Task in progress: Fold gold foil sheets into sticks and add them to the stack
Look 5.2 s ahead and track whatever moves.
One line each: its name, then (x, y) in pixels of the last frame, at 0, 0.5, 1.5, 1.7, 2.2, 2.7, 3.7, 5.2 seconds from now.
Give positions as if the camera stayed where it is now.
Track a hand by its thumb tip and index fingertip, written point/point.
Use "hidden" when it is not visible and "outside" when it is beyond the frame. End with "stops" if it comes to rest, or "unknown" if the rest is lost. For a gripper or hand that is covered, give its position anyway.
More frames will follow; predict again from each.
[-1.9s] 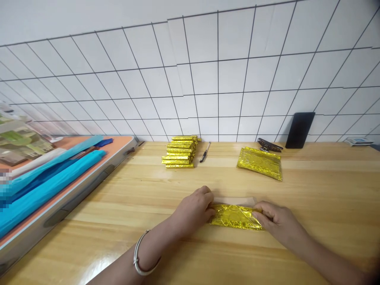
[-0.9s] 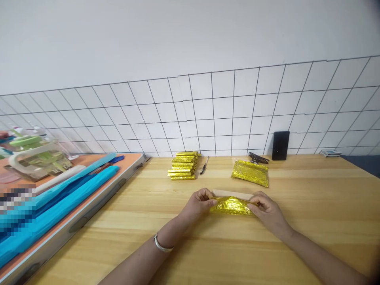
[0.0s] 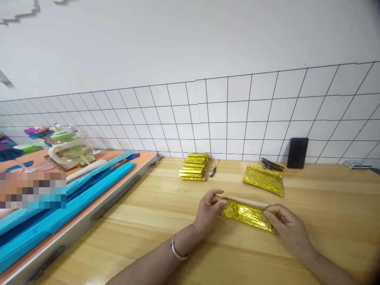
left hand: (227, 201)/(221, 194) (225, 200)/(223, 202) (223, 202)/(223, 206) (223, 202)/(222, 207) (223, 201)/(223, 206) (223, 201)/(222, 205) (238, 221)/(238, 214) (242, 256)/(244, 215)
right hand: (267, 214)/(267, 215) (266, 215)/(264, 215) (269, 214)/(273, 224) (269, 214)/(273, 224) (268, 212)/(273, 222) (259, 207)/(267, 215) (258, 209)/(265, 214) unknown

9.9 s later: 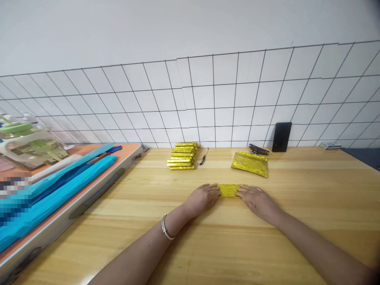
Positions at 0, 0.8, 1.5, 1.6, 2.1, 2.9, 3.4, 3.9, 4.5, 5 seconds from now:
left hand: (219, 197)/(223, 197) (215, 191)/(214, 193) (215, 194)/(216, 196) (219, 196)/(220, 196) (227, 214)/(231, 197) (218, 207)/(223, 201) (227, 196)/(227, 188) (224, 196)/(227, 181) (220, 187)/(223, 187) (219, 195)/(220, 198)
right hand: (244, 199)/(236, 195) (244, 194)/(245, 195) (245, 196)/(243, 197) (245, 197)/(241, 197) (237, 219)/(230, 197) (262, 217)/(253, 205) (249, 197)/(245, 189) (251, 197)/(247, 182) (253, 190)/(249, 185) (252, 199)/(249, 200)

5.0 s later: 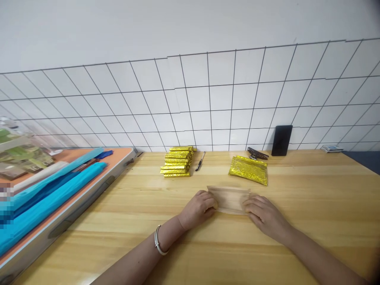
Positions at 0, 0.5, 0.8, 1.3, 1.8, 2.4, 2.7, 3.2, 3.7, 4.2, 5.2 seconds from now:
gold foil sheet with tan paper backing: (229, 199) (225, 208) (230, 208) (227, 209) (222, 197) (221, 195) (224, 196) (227, 195) (220, 194) stops
left hand: (215, 208)/(216, 211) (208, 217)/(210, 211) (209, 207)/(210, 204) (223, 251)/(227, 215) (219, 228)/(222, 204) (210, 225)/(214, 200) (218, 197)/(222, 191) (225, 206)/(227, 189) (221, 201)/(221, 186) (216, 198)/(216, 184) (207, 195)/(209, 183)
right hand: (251, 212)/(247, 214) (250, 218)/(250, 219) (250, 206)/(249, 197) (241, 227)/(234, 206) (233, 222)/(225, 201) (231, 222)/(229, 199) (229, 214)/(229, 198) (210, 196)/(211, 183) (219, 197)/(222, 183) (234, 198)/(232, 184) (242, 197)/(239, 184)

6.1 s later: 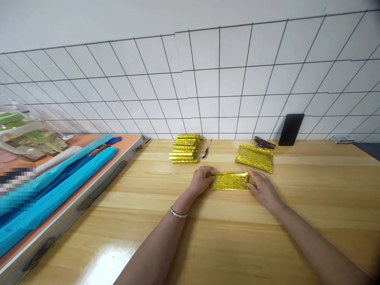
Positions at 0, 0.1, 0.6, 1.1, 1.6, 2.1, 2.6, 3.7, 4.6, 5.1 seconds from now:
gold foil sheet with tan paper backing: (230, 181) (230, 182) (232, 180) (232, 179) (229, 172) (228, 182) (229, 192) stops
left hand: (213, 177)/(214, 175) (213, 176)/(214, 175) (214, 176)/(216, 175) (215, 172)/(217, 173) (212, 180)/(214, 182) (209, 194)/(209, 196) (209, 197)/(210, 200) (211, 192)/(211, 194) (228, 220)/(227, 200) (232, 223)/(231, 203)
right hand: (249, 183)/(247, 168) (249, 183)/(248, 167) (251, 182)/(247, 179) (255, 180)/(251, 176) (250, 184)/(247, 182) (250, 199)/(247, 198) (251, 202)/(248, 202) (247, 195)/(247, 197) stops

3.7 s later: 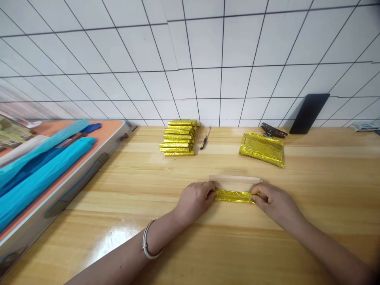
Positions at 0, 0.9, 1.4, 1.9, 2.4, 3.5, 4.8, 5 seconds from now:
gold foil sheet with tan paper backing: (235, 189) (233, 188) (234, 190) (233, 189) (235, 194) (237, 200) (242, 197) (239, 206)
left hand: (212, 193)/(212, 194) (235, 229)/(233, 203) (239, 233)/(238, 207) (242, 232)/(241, 209) (244, 235)/(244, 210) (221, 233)/(227, 207) (220, 202)/(217, 202) (232, 199)/(226, 190)
right hand: (257, 196)/(255, 198) (256, 198)/(255, 196) (256, 198)/(253, 195) (257, 198)/(253, 191) (243, 218)/(241, 202) (252, 227)/(246, 206) (263, 196)/(263, 200) (262, 226)/(266, 237)

